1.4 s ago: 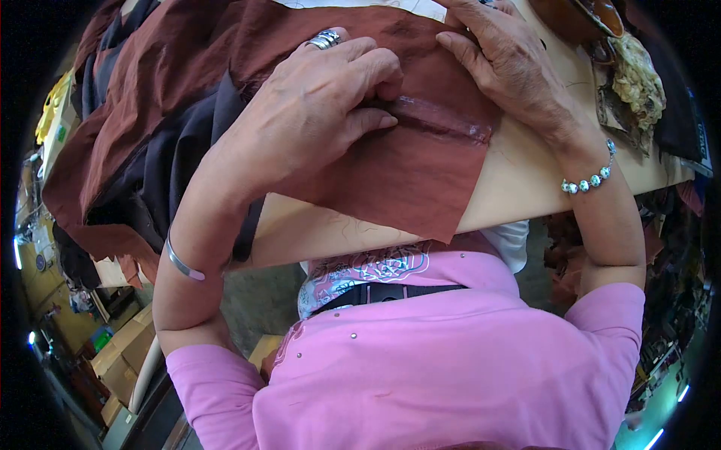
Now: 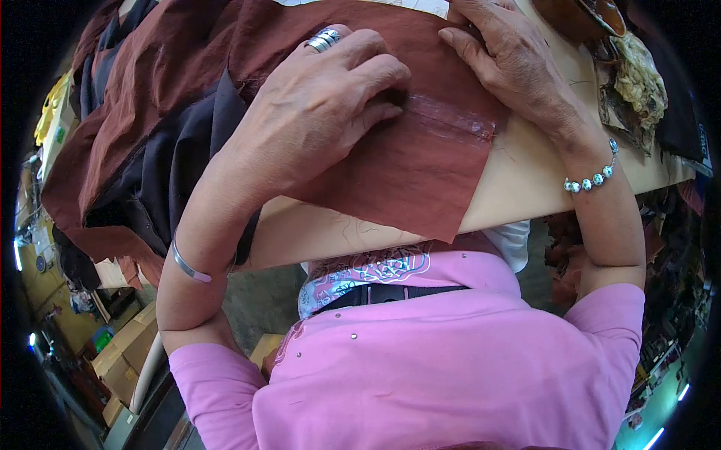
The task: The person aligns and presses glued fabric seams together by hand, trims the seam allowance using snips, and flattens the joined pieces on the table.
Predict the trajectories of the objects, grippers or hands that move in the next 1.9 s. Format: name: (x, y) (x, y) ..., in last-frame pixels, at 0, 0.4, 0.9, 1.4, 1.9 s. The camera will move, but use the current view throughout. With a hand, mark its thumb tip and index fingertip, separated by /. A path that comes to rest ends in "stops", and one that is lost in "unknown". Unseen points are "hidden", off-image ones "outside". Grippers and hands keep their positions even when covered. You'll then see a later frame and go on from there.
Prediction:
left hand: (383, 108)/(392, 78) (381, 112)/(386, 85) (361, 106)/(363, 81) (357, 104)/(356, 86) (366, 104)/(371, 89)

